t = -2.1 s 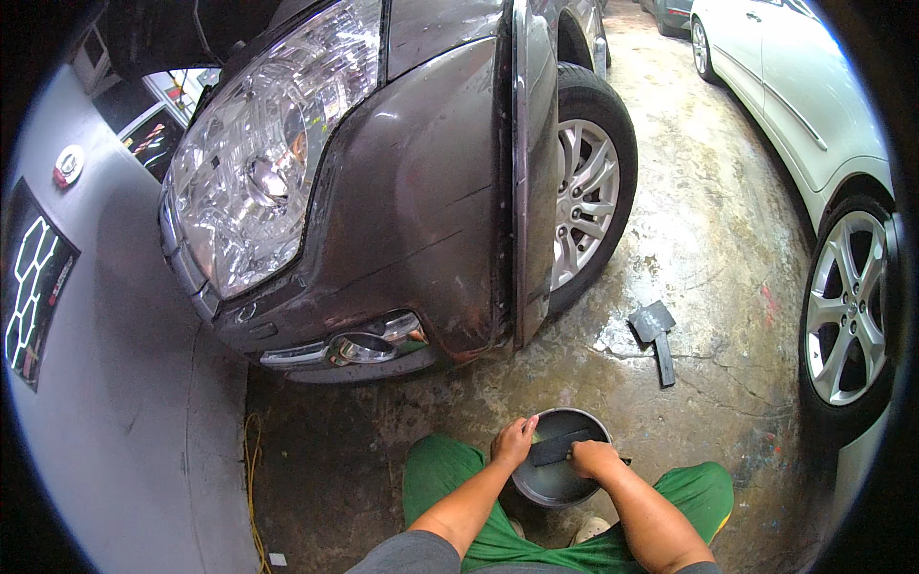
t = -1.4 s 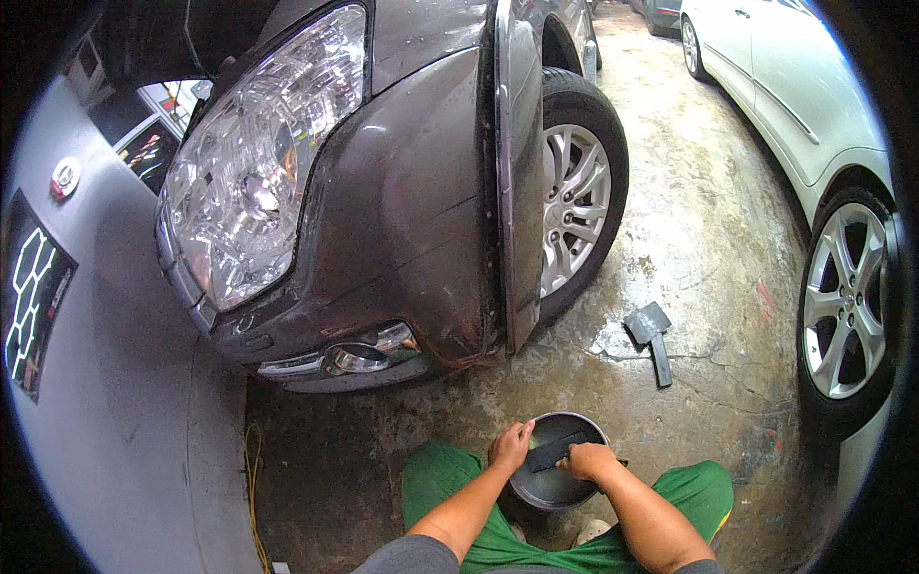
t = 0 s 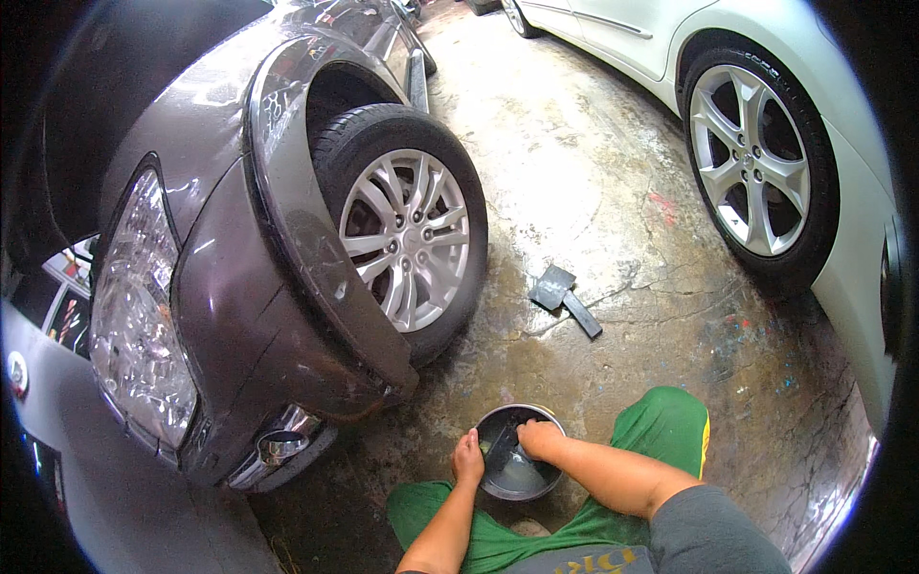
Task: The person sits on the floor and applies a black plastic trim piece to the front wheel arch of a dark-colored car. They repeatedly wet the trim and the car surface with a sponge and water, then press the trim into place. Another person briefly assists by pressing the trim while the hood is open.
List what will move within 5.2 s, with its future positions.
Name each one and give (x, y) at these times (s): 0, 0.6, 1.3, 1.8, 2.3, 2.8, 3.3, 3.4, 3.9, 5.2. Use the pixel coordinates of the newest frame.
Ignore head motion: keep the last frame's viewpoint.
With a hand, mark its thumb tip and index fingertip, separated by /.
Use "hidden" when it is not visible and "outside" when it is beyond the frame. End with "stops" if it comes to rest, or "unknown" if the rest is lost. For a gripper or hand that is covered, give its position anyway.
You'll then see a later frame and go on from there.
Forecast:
black sandpaper sheet: (501, 446) (500, 461) (489, 428) (490, 422) (488, 437) (467, 442) (485, 460) (490, 468) hidden hidden
folded black sandpaper strip: hidden hidden hidden hidden hidden hidden (450, 399) (450, 403) (457, 447) (474, 460)
left hand: (473, 431)/(474, 438) (474, 432)/(474, 436) (466, 441)/(460, 435) (460, 445)/(465, 438) (480, 452)/(480, 449) (457, 441)/(467, 441) (512, 462)/(511, 462) (522, 470)/(514, 470) (521, 480)/(506, 477) (528, 476)/(515, 464)
right hand: (527, 443)/(525, 434) (512, 445)/(511, 438) (492, 404)/(492, 389) (484, 406)/(483, 392) (455, 409)/(459, 408) (446, 440)/(463, 424) (464, 428)/(462, 418) (466, 426)/(464, 416) (487, 456)/(481, 453) (490, 458)/(493, 452)

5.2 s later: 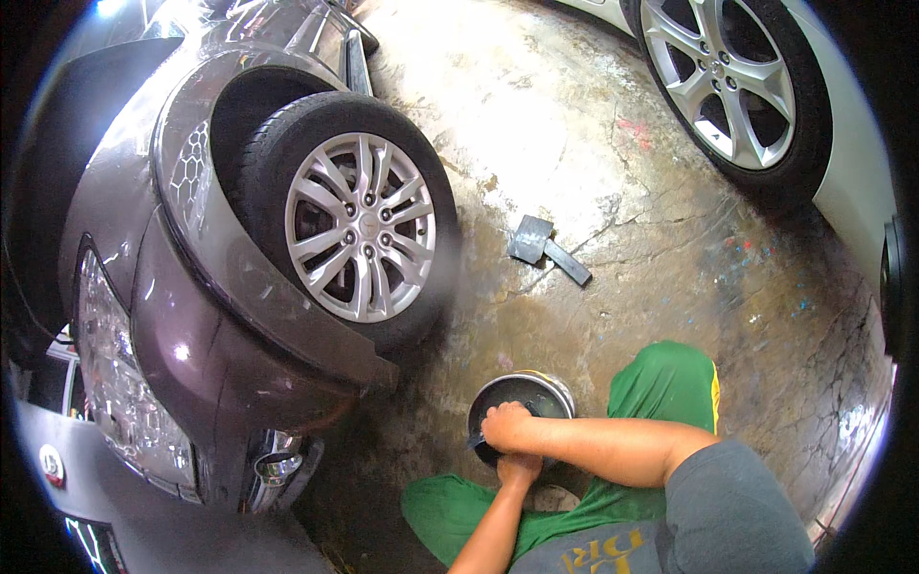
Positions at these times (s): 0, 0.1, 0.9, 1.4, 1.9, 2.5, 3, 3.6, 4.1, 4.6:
black sandpaper sheet: hidden hidden (512, 432) (509, 428) (508, 429) hidden hidden hidden (531, 416) (531, 416)
folded black sandpaper strip: (478, 439) (477, 440) (474, 408) (471, 386) (471, 385) (483, 378) (484, 395) (468, 405) (494, 386) (493, 386)
left hand: (540, 444)/(524, 433) (540, 443)/(524, 430) (540, 434)/(533, 438) (537, 432)/(532, 438) (537, 432)/(531, 431) (540, 429)/(528, 420) (536, 430)/(526, 421) (485, 413)/(467, 407) (499, 407)/(502, 396) (486, 396)/(489, 395)
right hand: (493, 434)/(497, 427) (496, 436)/(499, 429) (493, 392)/(494, 388) (492, 392)/(494, 387) (497, 393)/(497, 385) (506, 394)/(507, 383) (491, 378)/(486, 367) (464, 406)/(471, 393) (484, 399)/(490, 388) (464, 394)/(469, 382)

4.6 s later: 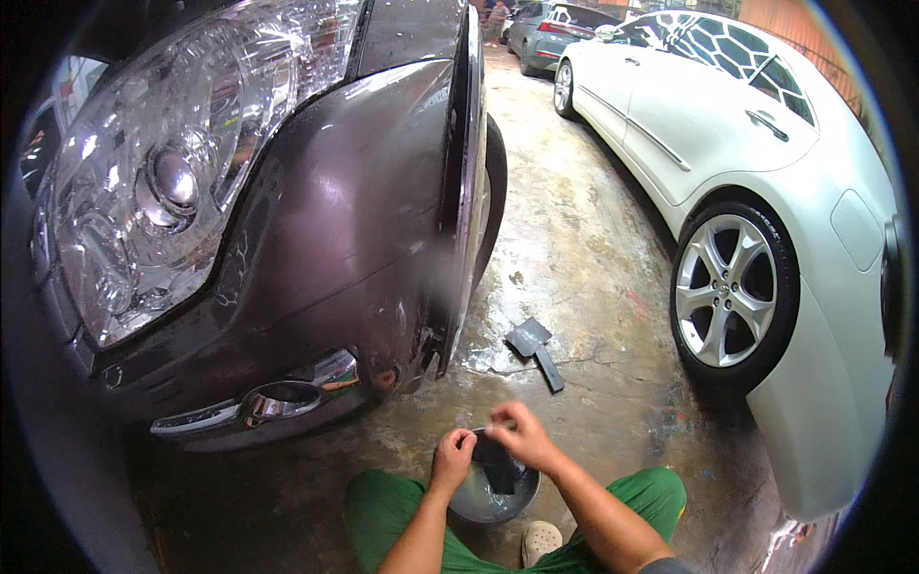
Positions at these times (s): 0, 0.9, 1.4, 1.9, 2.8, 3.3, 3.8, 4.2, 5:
folded black sandpaper strip: (481, 433) (476, 437) (474, 439) (496, 445) (486, 389) (454, 407) stops
left hand: (472, 439)/(472, 440) (475, 455)/(471, 454) (473, 449)/(469, 447) (479, 444)/(480, 444) (446, 466)/(432, 441) (440, 466)/(428, 441) stops
right hand: (491, 423)/(495, 416) (448, 350)/(461, 355) (463, 417)/(478, 406) (482, 452)/(487, 441) (505, 368)/(504, 365) (477, 383)/(471, 382) (466, 385)/(460, 385) stops

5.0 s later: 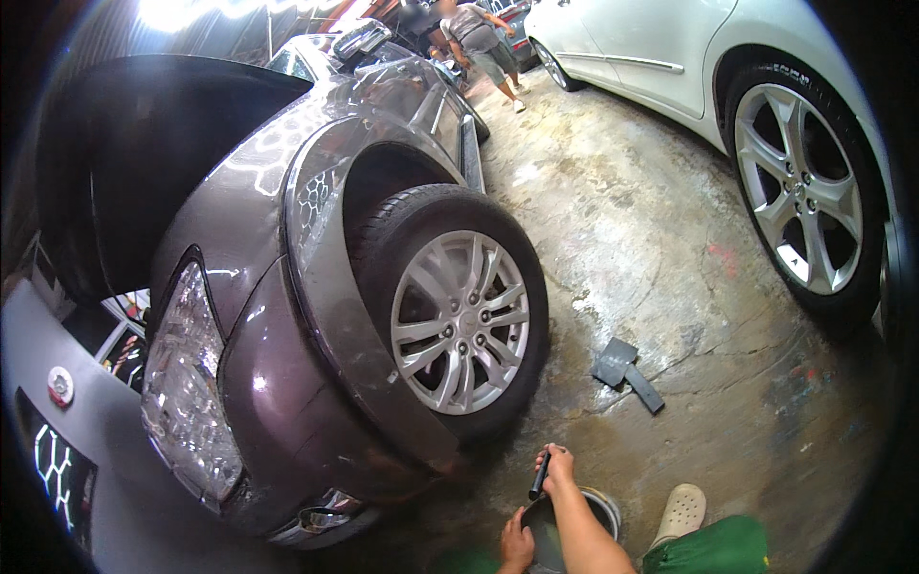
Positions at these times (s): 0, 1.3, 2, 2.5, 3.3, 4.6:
left hand: (529, 529)/(521, 509) (523, 534)/(519, 515) (529, 528)/(521, 509) (525, 496)/(526, 488) (554, 493)/(546, 499) (478, 503)/(461, 485)
right hand: (553, 442)/(547, 446) (545, 441)/(540, 445) (548, 444)/(543, 446) (546, 445)/(541, 447) (576, 532)/(582, 529) (549, 537)/(549, 526)

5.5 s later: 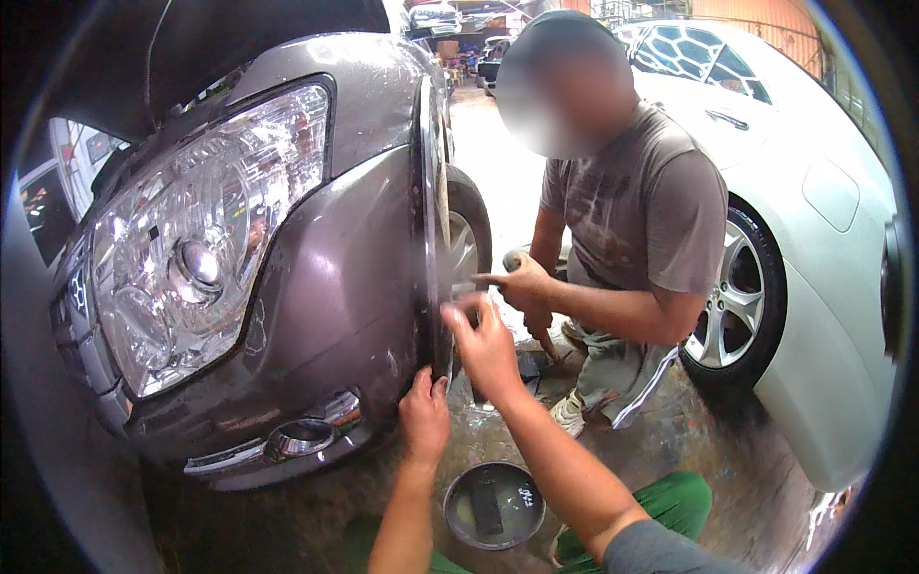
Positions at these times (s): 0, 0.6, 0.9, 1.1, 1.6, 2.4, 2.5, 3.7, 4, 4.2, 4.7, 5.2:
folded black sandpaper strip: hidden hidden hidden hidden hidden hidden hidden (461, 361) (471, 360) (479, 359) (490, 369) (496, 417)
left hand: (443, 380)/(434, 369) (449, 379)/(433, 369) (449, 380)/(432, 369) (449, 380)/(434, 370) (443, 379)/(430, 365) (412, 263)/(405, 259) (411, 263)/(406, 262) (423, 262)/(422, 267) (426, 262)/(423, 270) (427, 265)/(417, 268) (445, 374)/(437, 358) (452, 497)/(436, 486)
right hand: (453, 311)/(465, 308) (442, 256)/(456, 254) (442, 264)/(456, 259) (443, 270)/(457, 263) (443, 267)/(459, 263) (439, 354)/(461, 319) (436, 357)/(459, 320) (446, 367)/(461, 327) (456, 364)/(468, 329) (462, 360)/(473, 330) (477, 371)/(477, 341) (495, 435)/(471, 409)

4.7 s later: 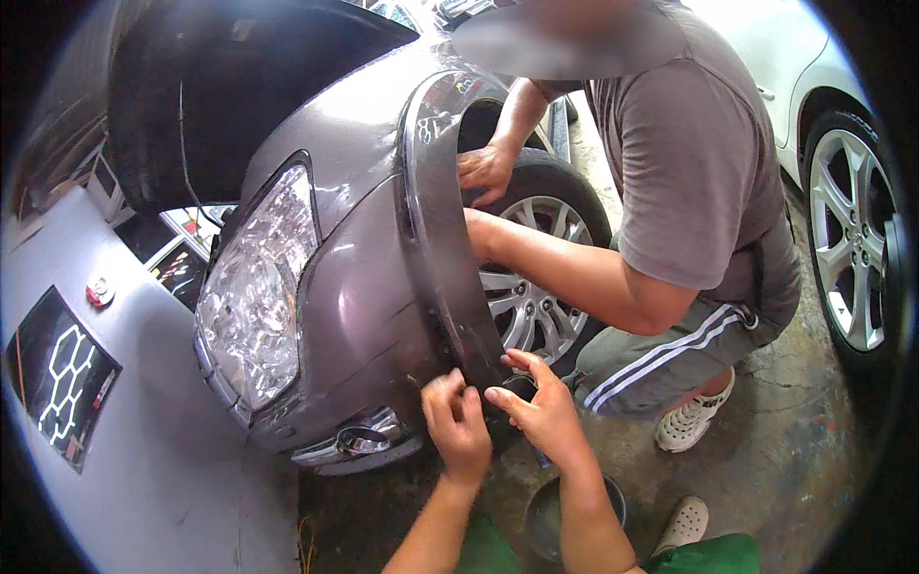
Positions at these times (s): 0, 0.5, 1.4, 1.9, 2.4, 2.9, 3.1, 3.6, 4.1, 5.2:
folded black sandpaper strip: (518, 387) (502, 443) (467, 469) (472, 469) (477, 479) (466, 493) (468, 494) (471, 490) (468, 489) (509, 487)
left hand: (471, 392)/(460, 377) (538, 499)/(527, 486) (535, 500)/(520, 490) (542, 500)/(526, 491) (546, 497)/(536, 489) (548, 494)/(542, 486) (545, 494)/(541, 486) (540, 498)/(538, 490) (540, 499)/(537, 491) (549, 508)/(535, 491)
right hand: (492, 392)/(514, 355) (484, 463)/(483, 430) (468, 490)/(465, 465) (473, 490)/(470, 467) (472, 497)/(469, 473) (458, 510)/(456, 487) (460, 511)/(453, 487) (462, 508)/(455, 482) (459, 507)/(453, 483) (503, 501)/(503, 489)

